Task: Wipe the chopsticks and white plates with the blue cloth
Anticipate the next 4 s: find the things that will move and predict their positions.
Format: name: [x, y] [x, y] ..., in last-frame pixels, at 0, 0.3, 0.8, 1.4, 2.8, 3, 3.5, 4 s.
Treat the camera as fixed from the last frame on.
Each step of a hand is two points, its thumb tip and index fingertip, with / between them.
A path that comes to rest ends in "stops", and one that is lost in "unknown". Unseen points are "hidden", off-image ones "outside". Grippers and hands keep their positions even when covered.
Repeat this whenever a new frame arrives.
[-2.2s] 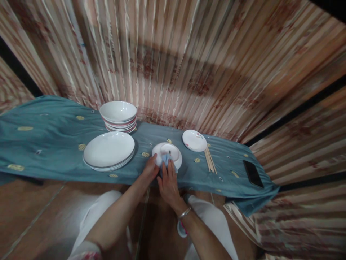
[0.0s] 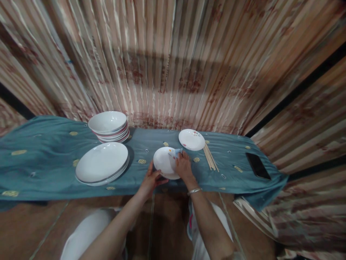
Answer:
blue cloth: [177, 153] [166, 150] [159, 168] [174, 175] [169, 148] [162, 154] [157, 164] [171, 179]
right hand: [177, 159]/[176, 153] [164, 156]/[164, 150] [159, 166]/[154, 164] [179, 177]/[173, 177] [172, 151]/[168, 144] [167, 155]/[160, 148] [164, 169]/[154, 163] [178, 179]/[169, 179]

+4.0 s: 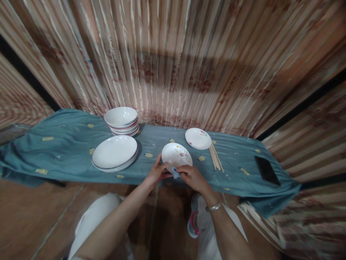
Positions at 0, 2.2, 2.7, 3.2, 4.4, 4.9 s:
white plate with flower pattern: [177, 158] hidden [198, 136] stops
blue cloth: [175, 173] hidden [203, 151] [194, 153] [134, 163] [132, 164]

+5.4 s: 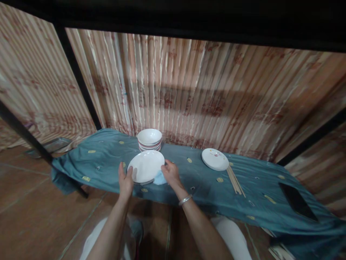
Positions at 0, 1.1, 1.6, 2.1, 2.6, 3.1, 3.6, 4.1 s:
blue cloth: [159, 178] [217, 198] [203, 176] [202, 168] [189, 164] [186, 173] [200, 190] [206, 180]
plain white plate: [146, 166] [198, 178] stops
left hand: [131, 165]/[122, 160] [186, 178]/[187, 178] [188, 177]/[183, 170] [188, 177]/[183, 170] [186, 178]/[181, 172] [186, 175]/[188, 173] [188, 175]/[185, 170] [189, 176]/[184, 169]
right hand: [163, 166]/[160, 164] [222, 184]/[220, 181] [208, 183]/[202, 182] [202, 174]/[199, 170] [190, 172]/[187, 165] [189, 178]/[183, 176] [204, 191]/[198, 192] [211, 183]/[206, 183]

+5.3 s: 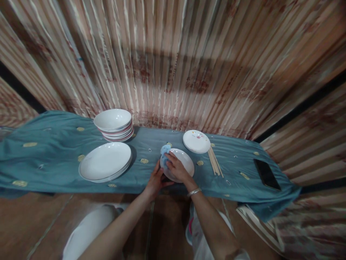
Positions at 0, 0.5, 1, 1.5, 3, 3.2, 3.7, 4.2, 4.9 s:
blue cloth: [165, 154] [164, 166] [178, 175] [182, 161] [182, 175] [184, 170] [186, 156] [177, 151] [162, 161]
left hand: [164, 168]/[160, 159] [167, 171]/[164, 160] [167, 171]/[161, 158] [167, 171]/[161, 158] [167, 172]/[161, 159] [167, 171]/[161, 158] [168, 171]/[161, 158] [168, 172]/[160, 159] [168, 172]/[166, 162]
right hand: [167, 162]/[163, 154] [168, 170]/[161, 170] [182, 173]/[181, 179] [186, 164]/[183, 165] [186, 176]/[186, 181] [189, 172]/[188, 173] [187, 164]/[186, 158] [179, 158]/[177, 149] [166, 166]/[160, 163]

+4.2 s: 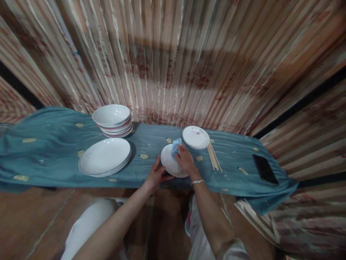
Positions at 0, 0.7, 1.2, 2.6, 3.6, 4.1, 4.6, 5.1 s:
blue cloth: [176, 147] [161, 156] [169, 172] hidden [168, 154] [172, 168] [181, 166] [179, 155]
right hand: [178, 154]/[176, 145] [165, 161]/[159, 158] [170, 172]/[168, 176] unknown

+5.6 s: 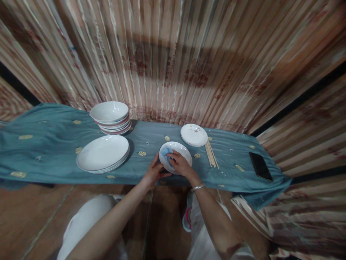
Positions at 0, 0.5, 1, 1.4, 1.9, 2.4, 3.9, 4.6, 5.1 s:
blue cloth: [168, 154] [168, 163] [186, 161] [193, 157] [191, 156] [202, 150] [178, 139] [173, 151] [165, 161]
plain white plate: [175, 157] [176, 157] [175, 157] [175, 158] [174, 158] [175, 154] [165, 151] [161, 152] [161, 152]
left hand: [166, 164]/[161, 151] [166, 163]/[160, 151] [165, 161]/[160, 150] [162, 162]/[160, 151] [172, 175]/[177, 173] [177, 167]/[179, 165] [155, 147]/[158, 145] [149, 149]/[152, 145] [149, 149]/[153, 144]
right hand: [170, 160]/[165, 156] [170, 168]/[167, 172] [187, 160]/[185, 163] [193, 155]/[192, 157] [192, 153]/[190, 156] [208, 143]/[200, 143] [177, 144]/[178, 137] [169, 160]/[174, 151] [160, 177]/[167, 161]

